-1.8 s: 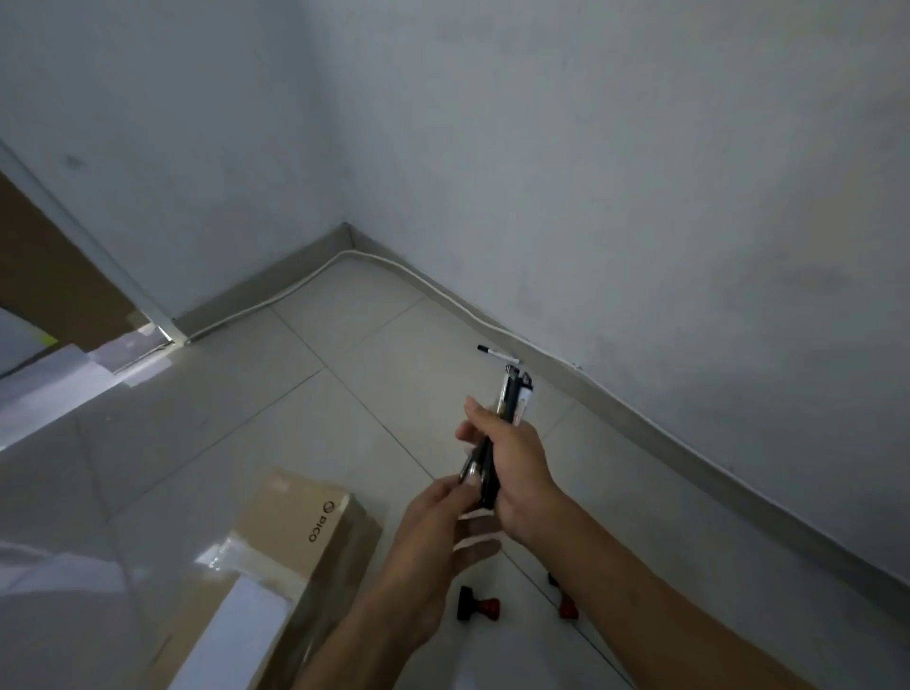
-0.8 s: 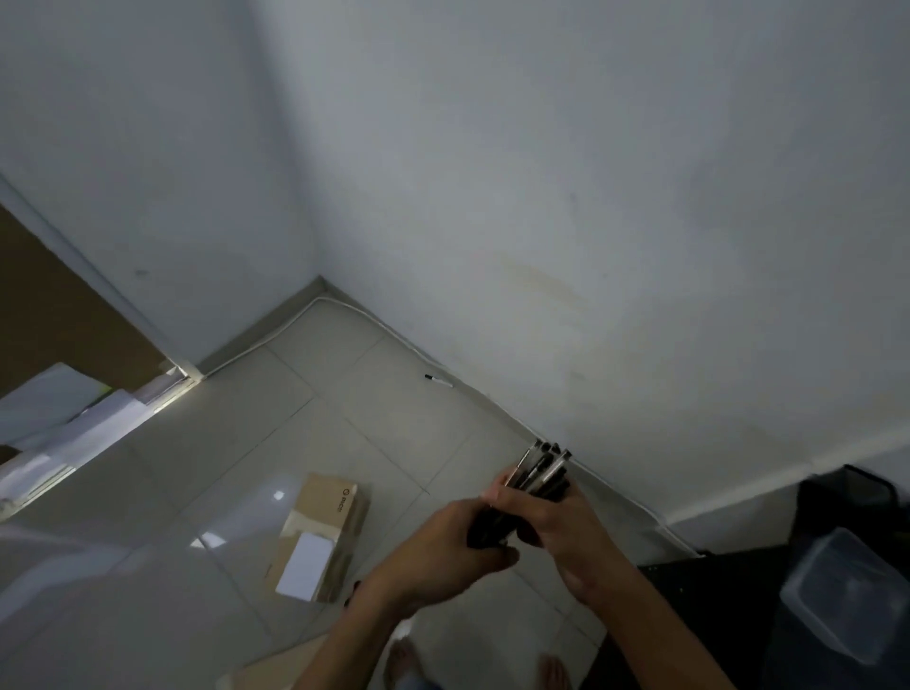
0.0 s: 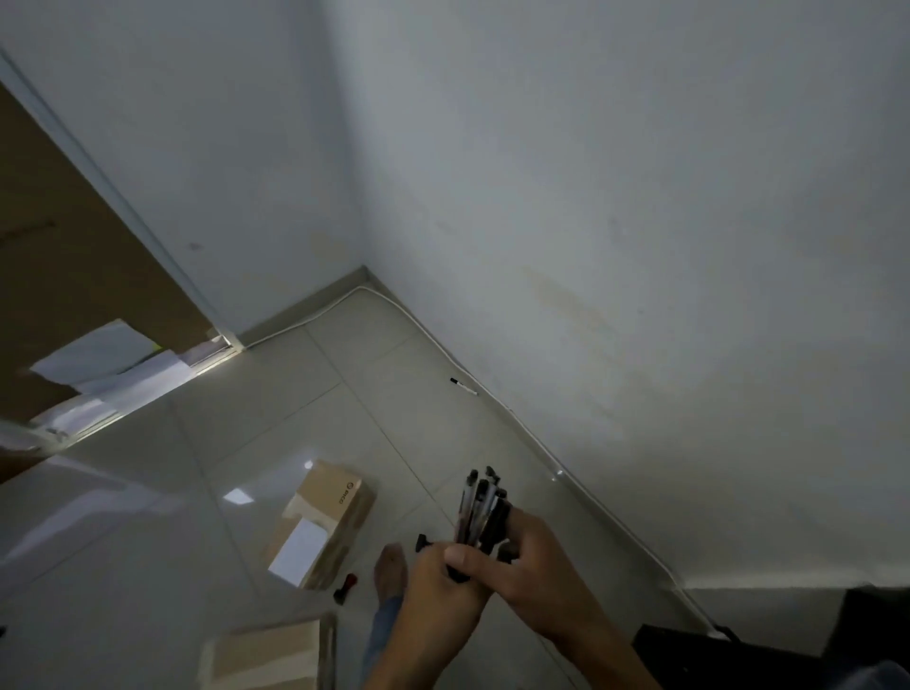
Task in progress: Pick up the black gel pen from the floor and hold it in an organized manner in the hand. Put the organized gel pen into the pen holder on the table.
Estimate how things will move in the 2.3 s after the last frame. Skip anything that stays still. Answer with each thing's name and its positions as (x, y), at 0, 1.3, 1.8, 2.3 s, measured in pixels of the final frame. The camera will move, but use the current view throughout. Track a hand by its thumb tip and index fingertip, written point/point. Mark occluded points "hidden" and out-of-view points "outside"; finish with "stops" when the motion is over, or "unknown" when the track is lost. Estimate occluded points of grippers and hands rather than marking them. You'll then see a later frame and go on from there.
bunch of black gel pens: (476, 524) hidden hidden (419, 417)
white marker with black cap: (464, 386) hidden hidden (448, 434)

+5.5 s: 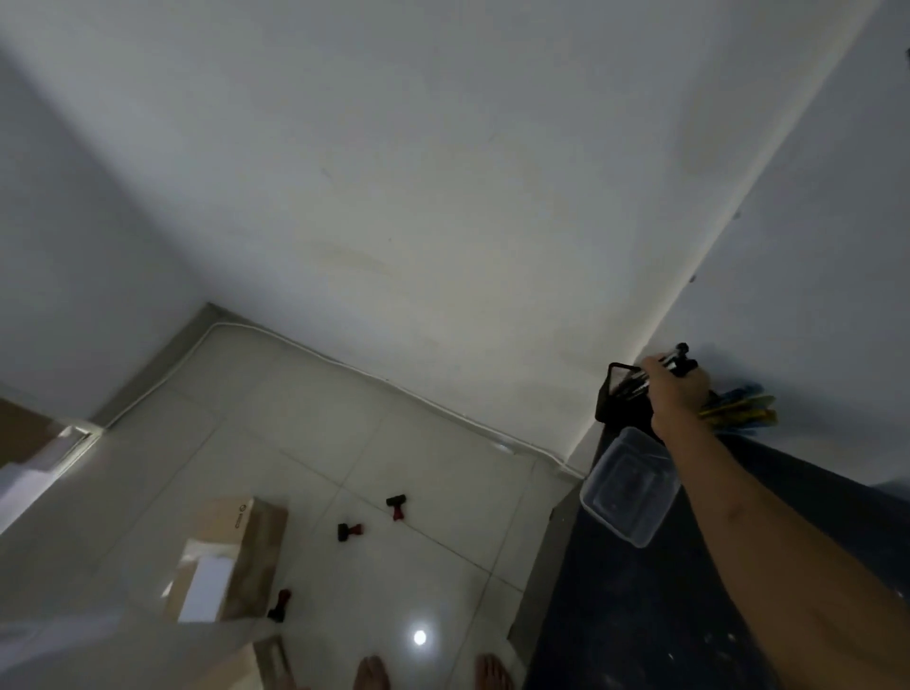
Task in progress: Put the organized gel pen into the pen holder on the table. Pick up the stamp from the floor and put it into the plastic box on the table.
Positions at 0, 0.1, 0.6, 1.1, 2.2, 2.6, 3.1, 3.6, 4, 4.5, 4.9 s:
red and black stamp: (280, 606) (280, 606) (280, 606) (280, 606) (267, 609) (272, 607) (323, 557) (350, 538) (340, 538) (330, 529) (302, 542)
red and black stamp: (350, 532) (350, 532) (350, 532) (350, 532) (350, 532) (350, 532) (350, 532) (350, 532) (354, 530) (347, 519) (323, 526)
red and black stamp: (397, 506) (397, 506) (397, 506) (397, 506) (397, 506) (395, 513) (383, 510) (371, 507) (353, 522) (351, 509) (335, 514)

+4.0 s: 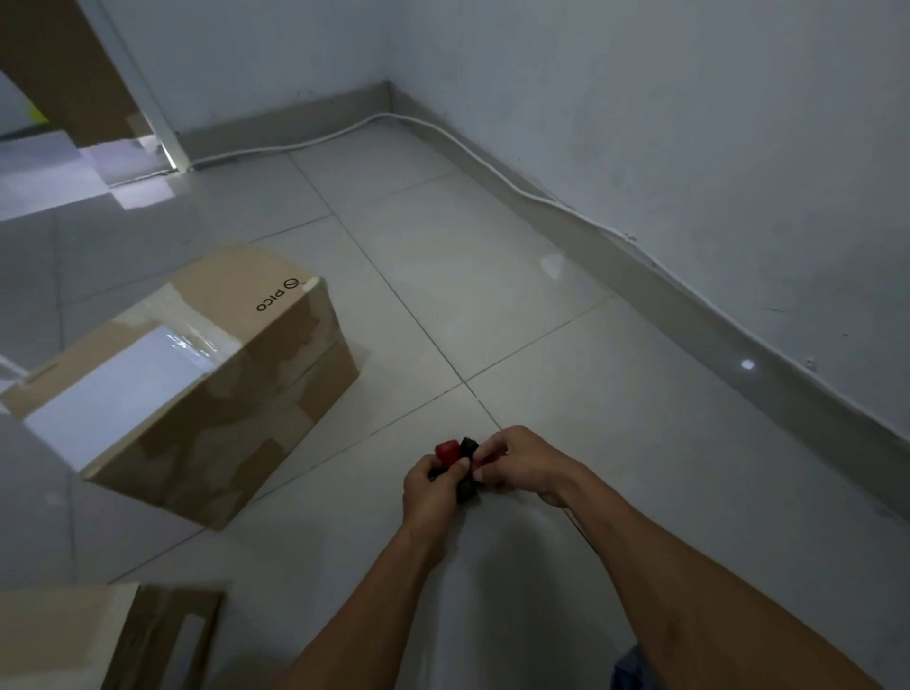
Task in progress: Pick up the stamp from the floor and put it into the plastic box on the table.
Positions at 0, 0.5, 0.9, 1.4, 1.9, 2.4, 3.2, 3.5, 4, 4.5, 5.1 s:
red and black stamp: (449, 464) (452, 420) (409, 373) hidden hidden hidden hidden hidden hidden hidden hidden
red and black stamp: (471, 467) (482, 429) (459, 389) hidden hidden hidden hidden hidden hidden hidden hidden
red and black stamp: (476, 451) (501, 414) (496, 371) hidden hidden hidden hidden hidden hidden hidden hidden
left hand: (463, 462)/(462, 460) (469, 415)/(469, 407) (438, 371)/(440, 351) unknown
right hand: (478, 478)/(474, 462) (484, 439)/(488, 423) (464, 390)/(471, 374) unknown

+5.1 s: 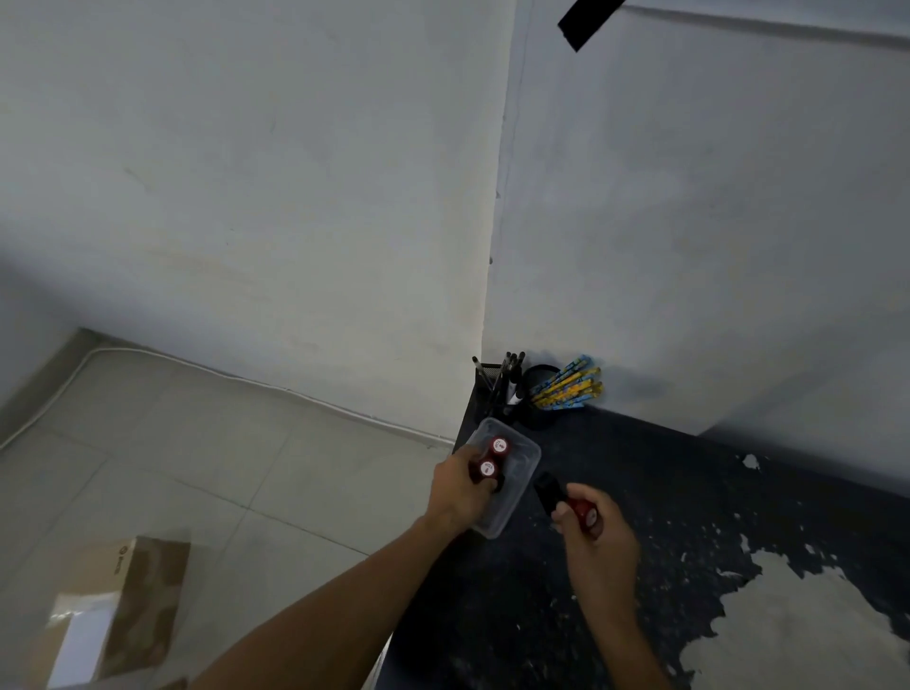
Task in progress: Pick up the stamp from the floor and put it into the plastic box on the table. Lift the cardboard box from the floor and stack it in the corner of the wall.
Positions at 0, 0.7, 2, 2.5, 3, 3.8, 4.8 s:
red and black stamp: (570, 505) (489, 503) (430, 540) hidden hidden hidden hidden
left hand: (490, 482)/(486, 455) (384, 544)/(383, 535) outside/(177, 680) outside outside outside (23, 648)/(23, 671)
right hand: (560, 509)/(566, 489) (478, 504)/(484, 483) (294, 590)/(307, 551) outside/(54, 681) outside outside (59, 579)/(68, 556)

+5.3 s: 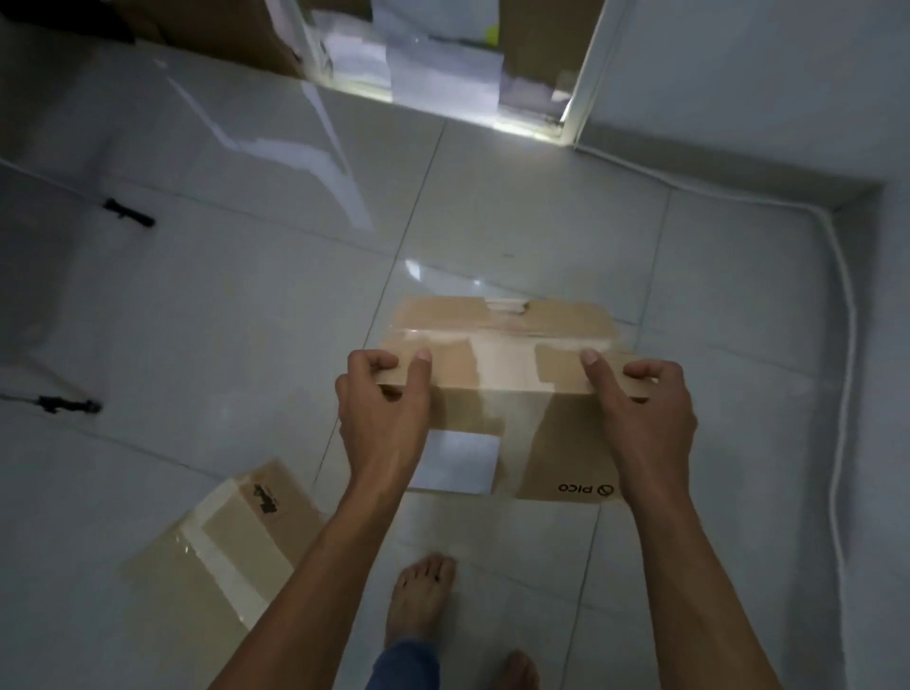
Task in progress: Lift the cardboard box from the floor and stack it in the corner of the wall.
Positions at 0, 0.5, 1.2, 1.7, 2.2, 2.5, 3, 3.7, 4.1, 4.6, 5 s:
PICO cardboard box with white label: (505, 398) (762, 305) (865, 250) (760, 243) (766, 218) stops
left hand: (417, 351)/(395, 360) (701, 280)/(692, 239) (841, 226)/(823, 175) (660, 370)/(662, 338) (648, 363)/(643, 329) (683, 330)/(663, 300) outside outside/(856, 339) (409, 564)/(388, 474) (214, 654)/(213, 603) (152, 669)/(125, 627)
right hand: (592, 352)/(626, 363) outside outside outside/(903, 256) outside/(905, 222) outside outside outside (699, 653)/(768, 591) outside/(485, 640) outside/(336, 653)

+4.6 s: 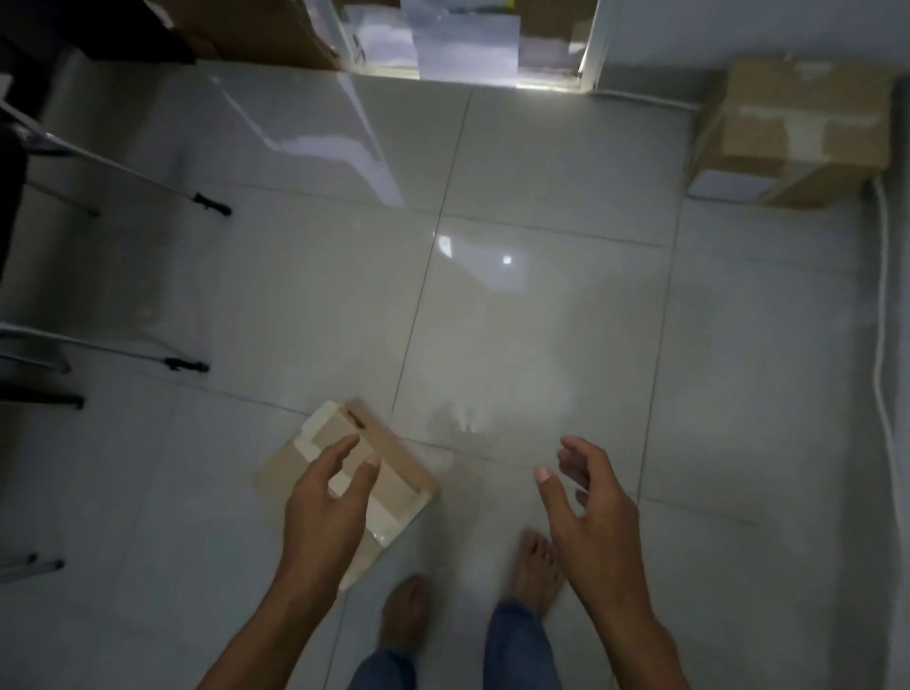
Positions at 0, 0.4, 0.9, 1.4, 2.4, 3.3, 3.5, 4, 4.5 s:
plain taped cardboard box: (346, 491) (346, 491) (347, 490) (430, 451) (688, 272) (828, 134) (846, 113) (865, 107) (843, 100)
left hand: (370, 455)/(360, 433) (308, 515)/(281, 496) (306, 515)/(287, 510) (368, 451)/(349, 427) (752, 181)/(695, 179) outside/(870, 41) outside/(885, 29) outside outside/(836, 7)
right hand: (539, 471)/(557, 440) (415, 524)/(440, 498) (342, 482)/(381, 467) (430, 448)/(477, 457) (873, 195)/(866, 252) outside outside outside outside

